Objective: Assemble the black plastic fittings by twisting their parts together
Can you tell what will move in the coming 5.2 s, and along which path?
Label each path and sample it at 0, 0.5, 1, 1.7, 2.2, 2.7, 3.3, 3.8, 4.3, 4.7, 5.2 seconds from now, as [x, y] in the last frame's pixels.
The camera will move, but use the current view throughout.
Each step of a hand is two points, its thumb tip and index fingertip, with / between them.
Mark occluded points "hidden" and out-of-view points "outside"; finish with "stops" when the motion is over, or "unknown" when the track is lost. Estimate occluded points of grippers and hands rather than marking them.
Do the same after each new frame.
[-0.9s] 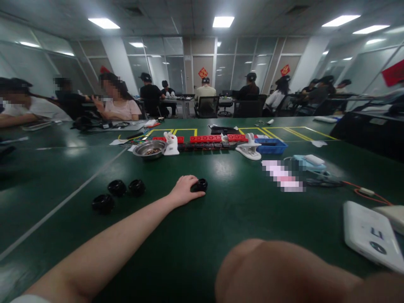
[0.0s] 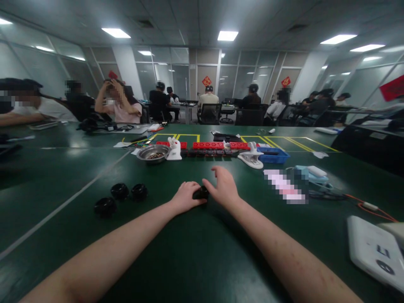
right hand: [204, 179]/[210, 169] [203, 188]/[203, 178] [201, 190]/[202, 177] [203, 193]/[198, 181] [203, 191]/[201, 177] [202, 192]/[201, 178] [202, 191]/[203, 177] stops

